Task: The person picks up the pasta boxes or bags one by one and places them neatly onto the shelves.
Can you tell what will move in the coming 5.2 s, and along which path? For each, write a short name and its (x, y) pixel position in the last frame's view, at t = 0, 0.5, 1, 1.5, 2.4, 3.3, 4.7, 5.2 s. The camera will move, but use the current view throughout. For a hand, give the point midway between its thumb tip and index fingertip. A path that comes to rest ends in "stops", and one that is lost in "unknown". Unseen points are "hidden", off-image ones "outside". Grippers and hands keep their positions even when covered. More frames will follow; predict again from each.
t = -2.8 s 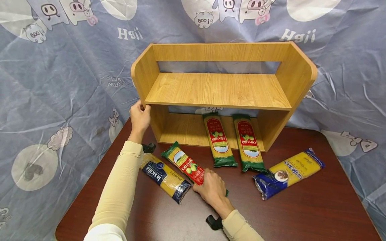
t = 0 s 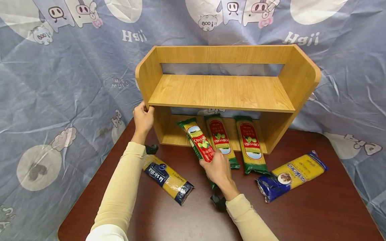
green and red Olivoila spaghetti bag: (204, 149) (202, 144) (201, 138) (197, 136) (196, 135) (194, 135) (192, 138) (192, 138)
right hand: (211, 158) (208, 154) (205, 148) (203, 144) (201, 142) (199, 142) (196, 142) (198, 139)

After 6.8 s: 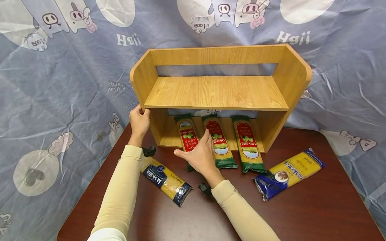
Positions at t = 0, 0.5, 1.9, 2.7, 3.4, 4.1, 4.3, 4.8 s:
right hand: (196, 138) (192, 145) (178, 171) (174, 177) (172, 179) (170, 179) (170, 179) (173, 181)

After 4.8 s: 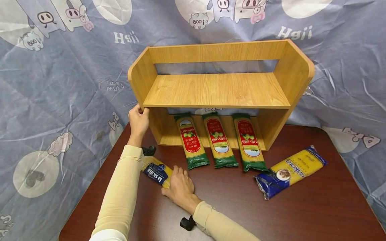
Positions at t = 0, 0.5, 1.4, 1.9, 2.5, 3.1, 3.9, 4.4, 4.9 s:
navy and yellow La Sicilia spaghetti bag: (166, 179) (167, 178) (168, 177) (173, 175) (181, 169) (193, 165) (209, 155) (223, 146) (240, 131)
right hand: (173, 180) (174, 182) (175, 181) (179, 178) (187, 170) (199, 166) (216, 159) (229, 150) (247, 136)

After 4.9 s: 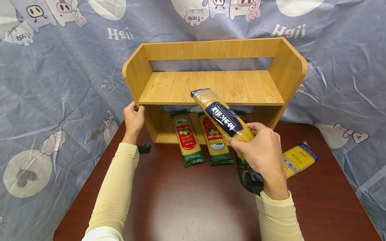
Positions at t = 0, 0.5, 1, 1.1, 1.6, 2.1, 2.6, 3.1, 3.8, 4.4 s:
navy and yellow La Sicilia spaghetti bag: (236, 128) (255, 110) (264, 99) (264, 96) (258, 88) (253, 85) (251, 85) (249, 86) stops
right hand: (242, 133) (262, 115) (272, 105) (271, 103) (265, 92) (261, 89) (259, 89) (258, 89) (271, 76) (285, 88)

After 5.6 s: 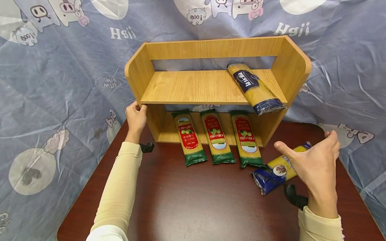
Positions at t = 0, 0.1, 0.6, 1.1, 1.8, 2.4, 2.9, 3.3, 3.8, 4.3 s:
right hand: (311, 136) (308, 140) (293, 156) (284, 163) (275, 164) (280, 172) (288, 174) (294, 175) (295, 180) (297, 179)

